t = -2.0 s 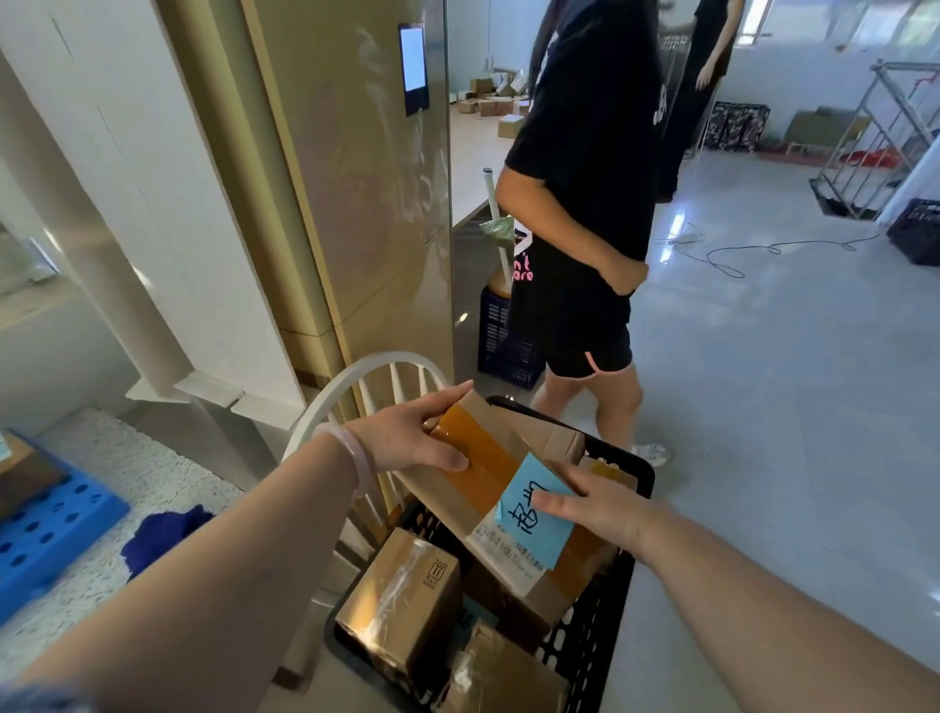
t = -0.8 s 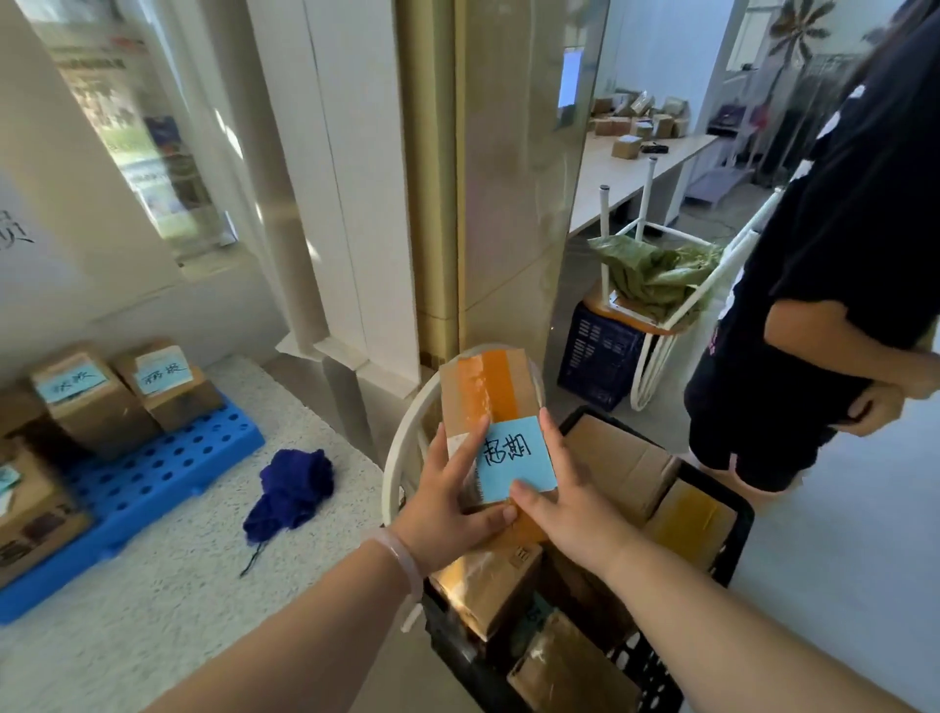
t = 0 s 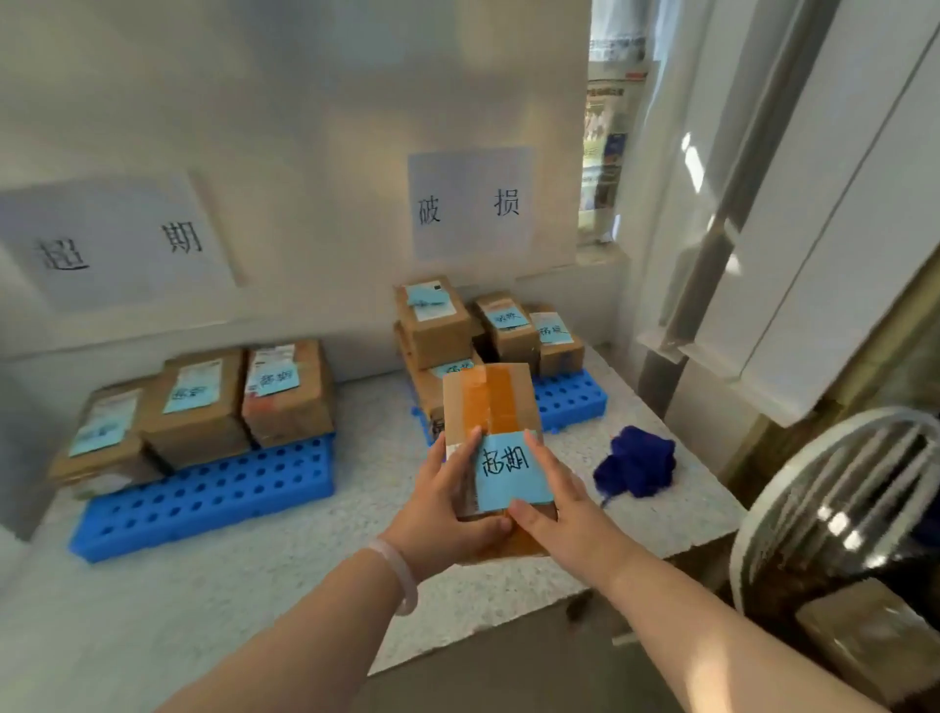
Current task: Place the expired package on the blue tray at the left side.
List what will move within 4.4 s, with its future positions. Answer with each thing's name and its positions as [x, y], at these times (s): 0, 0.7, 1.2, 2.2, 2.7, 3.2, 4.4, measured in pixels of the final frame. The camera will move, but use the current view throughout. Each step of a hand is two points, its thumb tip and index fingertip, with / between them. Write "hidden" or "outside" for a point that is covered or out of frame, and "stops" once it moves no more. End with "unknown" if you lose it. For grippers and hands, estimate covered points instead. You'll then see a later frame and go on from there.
cardboard box with orange tape and blue note: [496, 456] [200, 478] [81, 456] outside outside outside outside
left hand: [513, 521]/[482, 424] [267, 517]/[219, 462] [176, 507]/[115, 454] [20, 438]/[8, 396] [54, 410]/[40, 373] [64, 416]/[52, 381] [296, 513]/[296, 417]
right hand: [508, 496]/[530, 425] [261, 504]/[274, 440] [158, 490]/[170, 429] [10, 423]/[54, 379] [59, 402]/[92, 369] [64, 400]/[92, 370] [257, 537]/[316, 440]

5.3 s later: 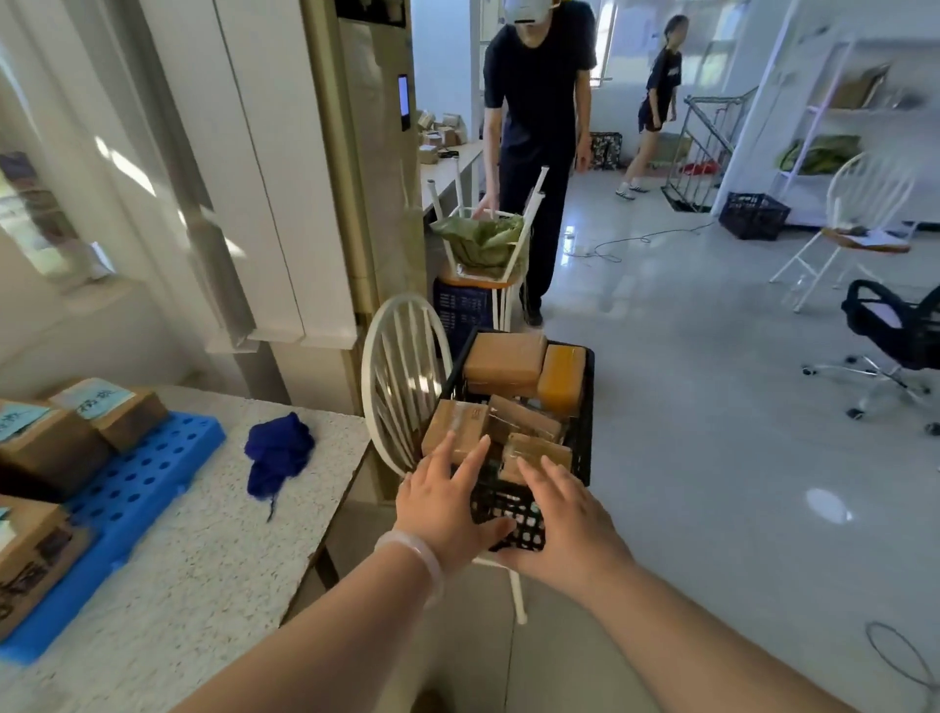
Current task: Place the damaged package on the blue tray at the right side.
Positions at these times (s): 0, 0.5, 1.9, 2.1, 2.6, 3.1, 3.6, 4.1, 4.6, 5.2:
small cardboard box with yellow tape and blue note: [561, 378] [561, 378] [569, 361] [569, 363] [565, 351] [532, 341] [470, 323] [474, 336] [465, 336] [475, 340]
left hand: [512, 515]/[487, 428] [512, 422]/[502, 365] [570, 375]/[559, 353] [567, 376]/[558, 353] [570, 364]/[548, 341] [526, 342]/[507, 324] [492, 343]/[443, 307] [461, 331]/[446, 319] [458, 340]/[432, 329] [469, 335]/[448, 333]
right hand: [493, 546]/[522, 447] [504, 431]/[547, 383] [574, 363]/[591, 356] [572, 365]/[586, 361] [570, 348]/[572, 343] [537, 340]/[562, 333] [487, 336]/[488, 320] [475, 332]/[500, 321] [479, 339]/[486, 317] [485, 334]/[512, 314]

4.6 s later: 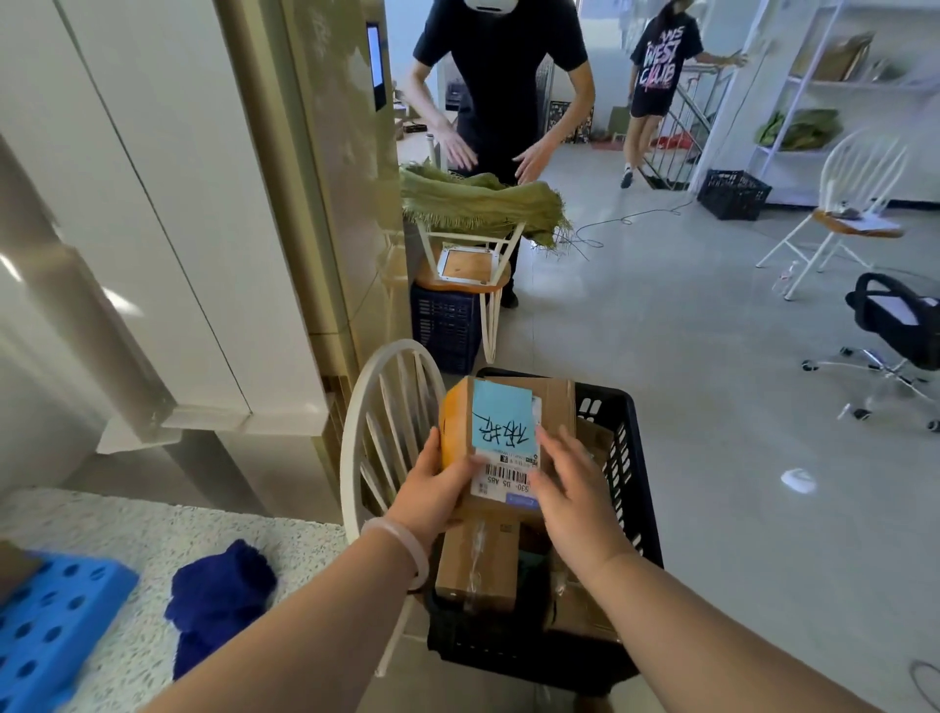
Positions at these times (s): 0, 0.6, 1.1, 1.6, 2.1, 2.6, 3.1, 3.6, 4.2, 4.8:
small cardboard box with yellow tape and blue note: [493, 445] [515, 460] [556, 475] [560, 468] [571, 467] [505, 518] [277, 635] outside outside outside
left hand: [488, 461]/[437, 426] [517, 478]/[466, 441] [545, 497]/[510, 453] [575, 483]/[479, 432] [611, 469]/[458, 423] [502, 525]/[386, 481] [350, 674]/[183, 618] outside outside outside
right hand: [523, 463]/[528, 419] [536, 460]/[565, 411] [585, 458]/[595, 439] [609, 446]/[595, 457] [615, 444]/[601, 446] [558, 496]/[542, 450] [328, 598]/[299, 525] outside outside outside

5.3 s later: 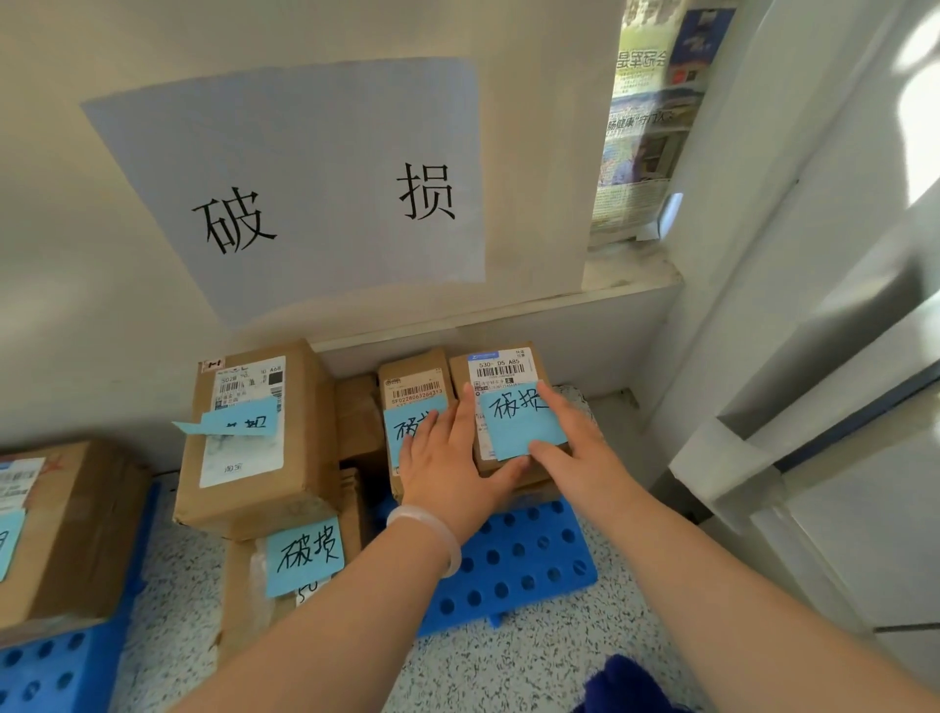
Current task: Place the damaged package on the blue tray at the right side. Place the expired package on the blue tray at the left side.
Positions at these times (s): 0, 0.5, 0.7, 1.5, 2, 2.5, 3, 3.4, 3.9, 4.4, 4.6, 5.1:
left hand: [524, 444]/[460, 376] [525, 507]/[491, 425] [506, 499]/[487, 410] outside/[498, 571] outside unknown
right hand: [530, 439]/[538, 381] [520, 492]/[543, 414] [514, 489]/[539, 399] outside/[554, 614] outside unknown

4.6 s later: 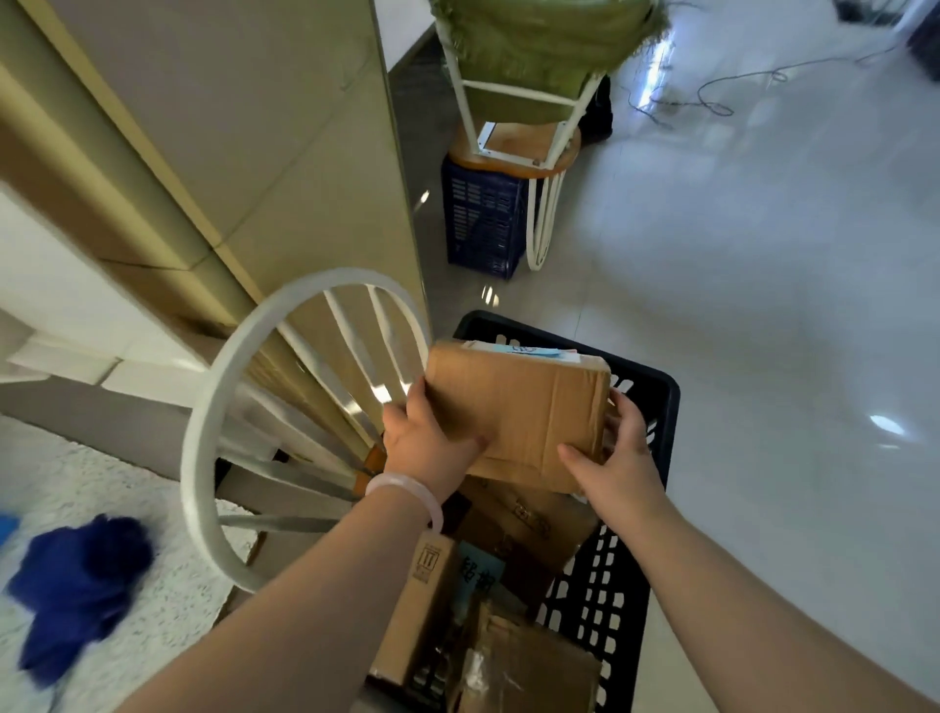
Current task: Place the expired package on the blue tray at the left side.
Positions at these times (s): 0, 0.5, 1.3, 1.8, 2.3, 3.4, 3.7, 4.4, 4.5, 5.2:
brown cardboard box with white label and blue note: [517, 412] [517, 451] [460, 411] [426, 403] [275, 469] hidden hidden hidden hidden hidden
left hand: [487, 429]/[413, 373] [440, 408]/[387, 388] [415, 432]/[287, 306] [450, 498]/[351, 350] [275, 567]/[160, 408] unknown
right hand: [557, 447]/[609, 389] [629, 411]/[631, 412] [530, 477]/[566, 424] [478, 464]/[509, 437] [261, 537]/[310, 373] unknown

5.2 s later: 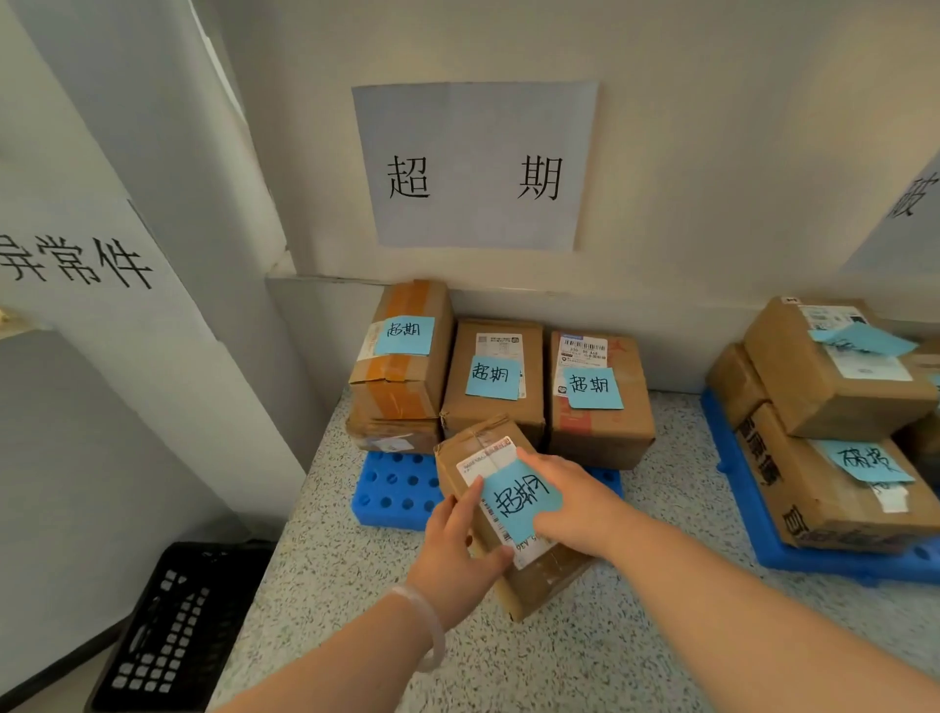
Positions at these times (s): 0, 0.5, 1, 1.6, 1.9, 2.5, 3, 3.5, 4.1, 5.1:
brown cardboard box with white label and blue note: [511, 512] [518, 504] [494, 479] [486, 460] [483, 457] [478, 475] [478, 475] hidden hidden hidden
left hand: [509, 543]/[479, 471] [495, 512]/[491, 433] [482, 495]/[443, 435] [476, 474]/[442, 418] [475, 469]/[446, 422] [513, 497]/[477, 421] outside/[789, 567] unknown
right hand: [536, 519]/[519, 444] [534, 500]/[516, 431] [536, 534]/[538, 464] [520, 506]/[523, 431] [509, 510]/[521, 430] [535, 556]/[564, 459] outside/[886, 644] unknown

